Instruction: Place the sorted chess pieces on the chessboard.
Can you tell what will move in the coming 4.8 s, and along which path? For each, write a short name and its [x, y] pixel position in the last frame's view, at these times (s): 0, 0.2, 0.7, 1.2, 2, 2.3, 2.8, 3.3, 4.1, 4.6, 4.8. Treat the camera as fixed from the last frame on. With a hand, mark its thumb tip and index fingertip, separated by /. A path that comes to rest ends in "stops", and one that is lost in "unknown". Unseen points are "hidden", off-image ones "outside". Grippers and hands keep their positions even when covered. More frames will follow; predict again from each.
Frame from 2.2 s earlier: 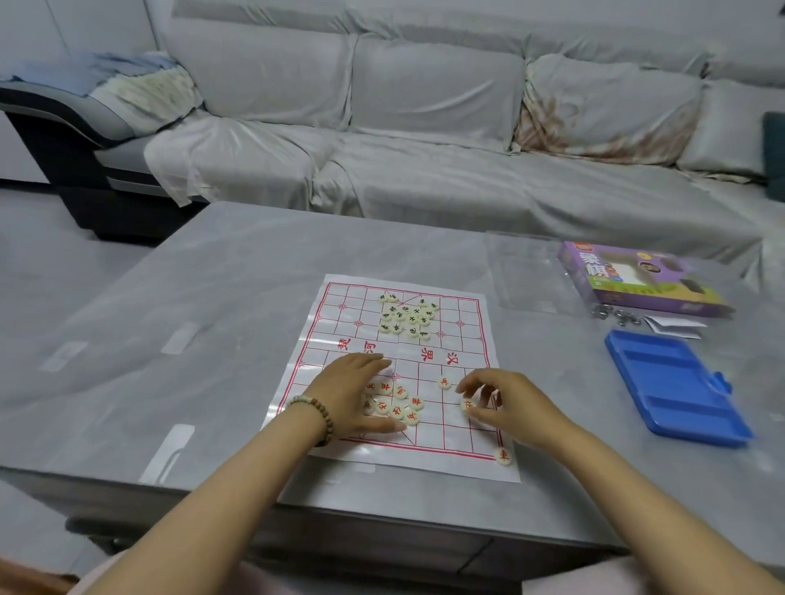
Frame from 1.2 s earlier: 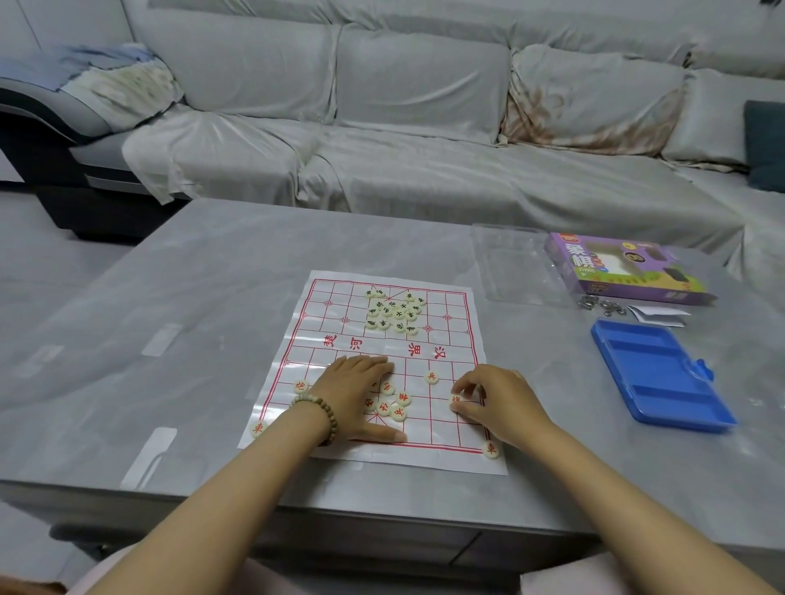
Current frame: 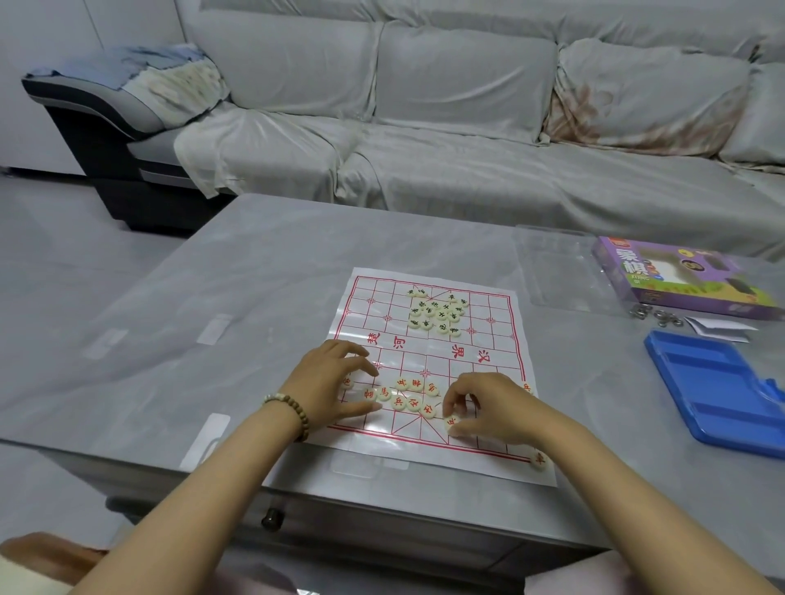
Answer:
round red soldier chess piece: [453, 421] [454, 424] [448, 350] [426, 360] [429, 368] [426, 369] hidden hidden hidden hidden hidden
round red soldier chess piece: [402, 383] [402, 383] [402, 383] [402, 383] [402, 383] [402, 383] [401, 390] [380, 351] [374, 364] stops
left hand: [383, 400]/[381, 368] [388, 392]/[384, 362] [441, 418]/[438, 378] [389, 352]/[384, 360] [385, 360]/[378, 361] [381, 365]/[379, 358] [381, 366]/[376, 367] [377, 380]/[356, 360] [373, 422]/[360, 348] [372, 420]/[359, 348] [379, 411]/[375, 351]
right hand: [444, 426]/[440, 414] [447, 430]/[443, 415] [440, 349]/[448, 346] [420, 356]/[427, 360] [427, 369]/[424, 358] [420, 367]/[422, 360] [399, 391]/[393, 380] [378, 348]/[382, 346] [370, 365]/[373, 354] [375, 380]/[381, 365] [387, 413]/[398, 392]

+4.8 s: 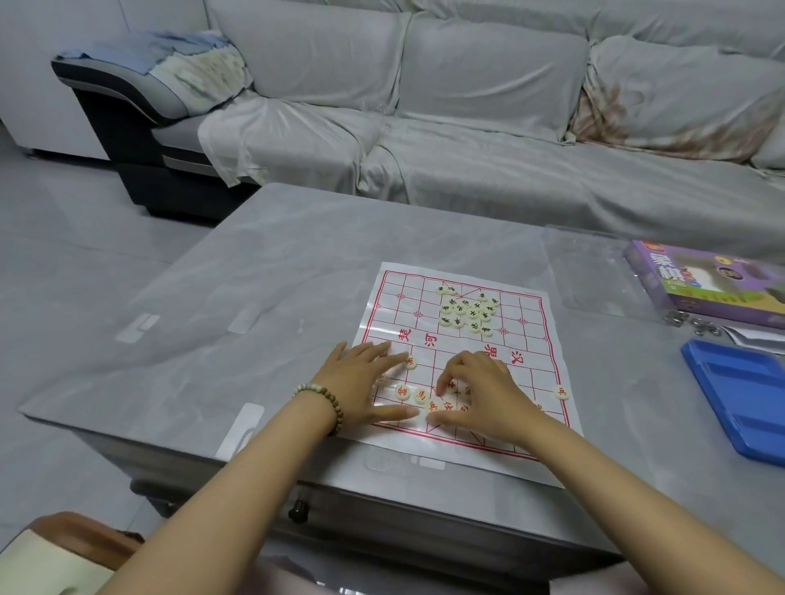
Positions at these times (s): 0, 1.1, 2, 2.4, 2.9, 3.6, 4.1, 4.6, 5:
round red soldier chess piece: [435, 406] [362, 351] stops
round red general chess piece: [402, 393] [402, 393] [402, 393] [402, 393] [402, 393] [402, 393] [402, 393] [437, 412] [452, 442]
left hand: [415, 408]/[408, 348] [372, 397]/[342, 338] [373, 390]/[359, 339] [384, 383]/[356, 325] [412, 382]/[398, 334] [430, 390]/[417, 367] [425, 395]/[426, 365] [454, 414]/[452, 385] [449, 442]/[452, 414]
right hand: [422, 411]/[432, 390] [354, 342]/[368, 339] [406, 346]/[414, 338] [405, 356]/[410, 345] [467, 335]/[466, 332] [478, 382]/[474, 371] [464, 404]/[458, 389] [481, 390]/[478, 376] [473, 440]/[462, 423]

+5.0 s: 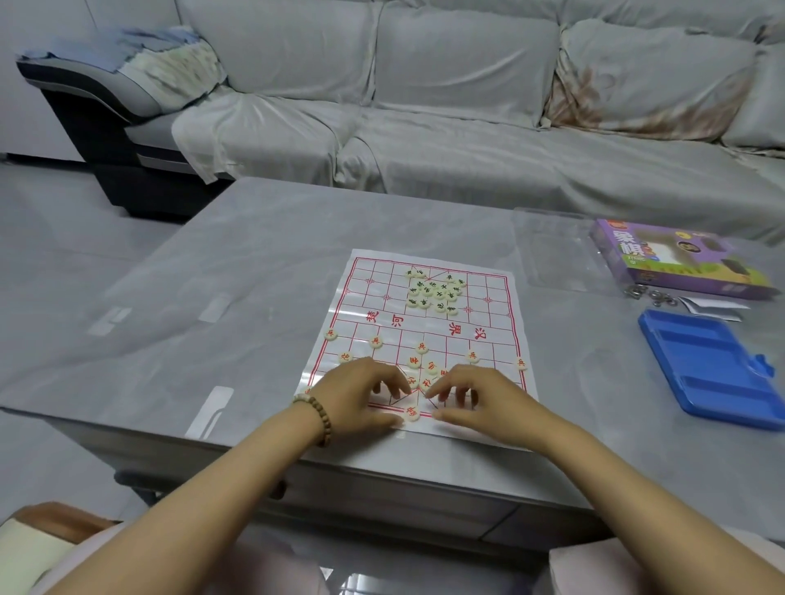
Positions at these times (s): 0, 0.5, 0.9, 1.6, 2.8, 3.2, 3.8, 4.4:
left hand: [409, 413]/[413, 387] [392, 412]/[396, 391] [392, 411]/[395, 388] [383, 379]/[382, 359] [361, 364]/[357, 333] [361, 349]/[358, 328] [392, 369]/[394, 348] [395, 370]/[399, 351]
right hand: [430, 408]/[421, 394] [412, 420]/[411, 397] [413, 414]/[413, 397] [449, 358]/[450, 349] [443, 369]/[441, 355] [436, 363]/[433, 348] [416, 356]/[414, 346] [418, 352]/[418, 343]

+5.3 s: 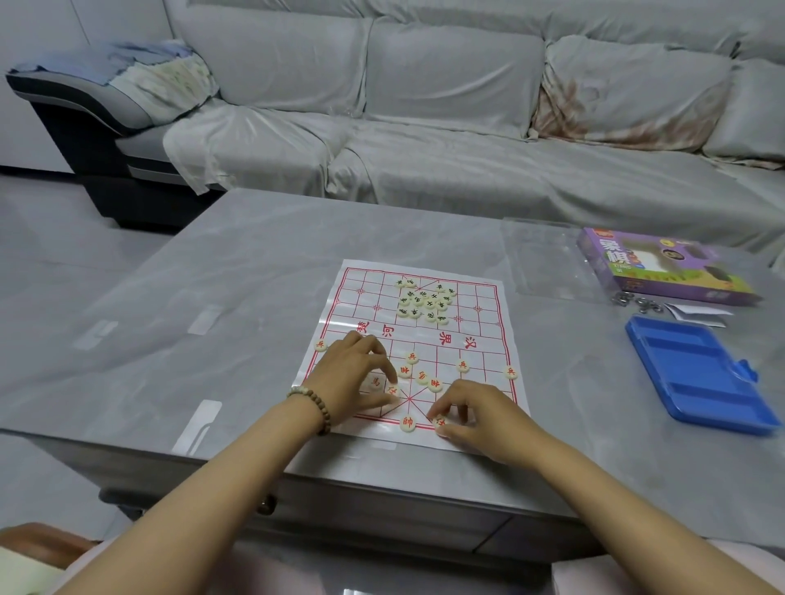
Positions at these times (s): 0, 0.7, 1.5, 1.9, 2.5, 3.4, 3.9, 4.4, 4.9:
round red advisor chess piece: [394, 391] [377, 414] stops
round red elephant chess piece: [435, 384] [435, 384] [435, 384] [435, 384] [436, 385] [470, 421] [469, 426] stops
round red elephant chess piece: [405, 371] [405, 371] [405, 371] [405, 371] [404, 371] [423, 383] [423, 382] [415, 379] [410, 377]
left hand: [402, 391]/[401, 372] [385, 418]/[388, 399] [387, 419]/[385, 400] [392, 383]/[387, 373] [410, 376]/[405, 356] [429, 383]/[422, 368] [427, 383]/[421, 367] [420, 383]/[415, 366] [415, 380]/[410, 364]
right hand: [434, 424]/[424, 411] [433, 426]/[431, 411] [433, 429]/[432, 414] [435, 401]/[434, 386] [426, 388]/[430, 371] [462, 423]/[457, 411] [456, 431]/[463, 414] stops

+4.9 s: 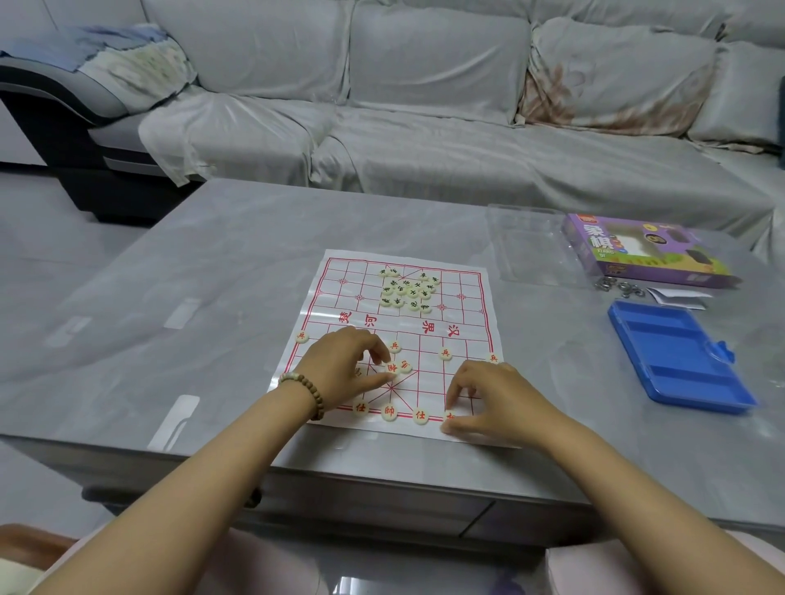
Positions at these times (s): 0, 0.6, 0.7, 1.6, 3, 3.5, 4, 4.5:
round red elephant chess piece: [391, 367] [390, 366] [393, 367] [359, 350] [330, 404] stops
left hand: [396, 370]/[391, 354] [395, 368]/[390, 352] [399, 370]/[393, 353] [363, 351]/[353, 335] [310, 352]/[308, 334] [311, 352]/[308, 336] [340, 404]/[340, 381] [346, 403]/[346, 385]
right hand: [437, 421]/[443, 401] [451, 426]/[450, 406] [448, 423]/[448, 407] [356, 348]/[354, 353] [318, 404]/[326, 387] [333, 374]/[344, 361] [346, 372]/[350, 359] [345, 370]/[351, 358]

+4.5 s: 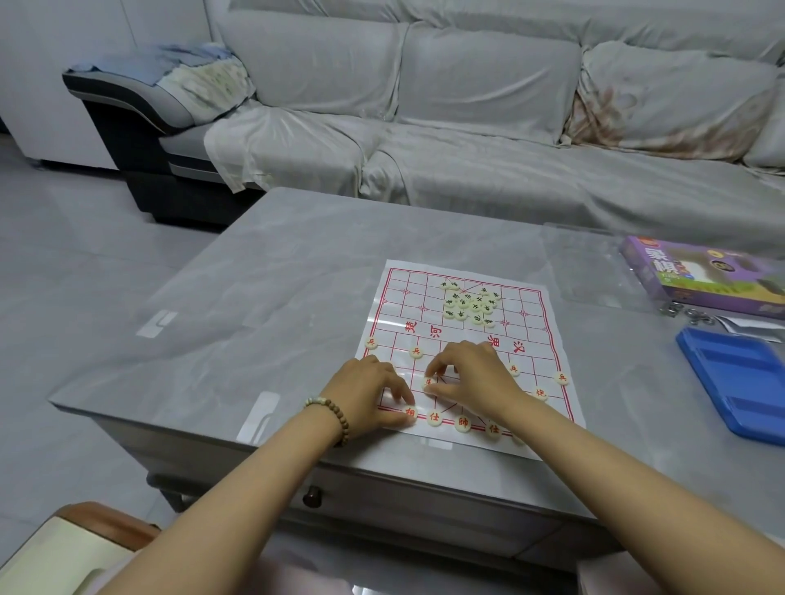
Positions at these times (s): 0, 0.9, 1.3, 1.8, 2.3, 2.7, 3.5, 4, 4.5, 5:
round red horse chess piece: [430, 383] [379, 405] stops
round red horse chess piece: [474, 379] [474, 379] [474, 379] [475, 377] [497, 391] [555, 429] [550, 438] stops
left hand: [421, 411]/[417, 393] [359, 354]/[360, 369] [365, 351]/[363, 367] [406, 355]/[402, 359] [475, 384]/[470, 378] [529, 435]/[522, 401] [525, 441]/[523, 408] [524, 441]/[522, 407] [525, 435]/[520, 407] [518, 408]/[506, 398]
right hand: [417, 378]/[421, 367] [367, 401]/[372, 387] [369, 401]/[374, 387] [470, 378]/[463, 367] [489, 392]/[484, 378] [541, 432]/[547, 416] [542, 436]/[539, 418] [546, 441]/[541, 421] [546, 424]/[544, 405] [536, 392]/[534, 378]

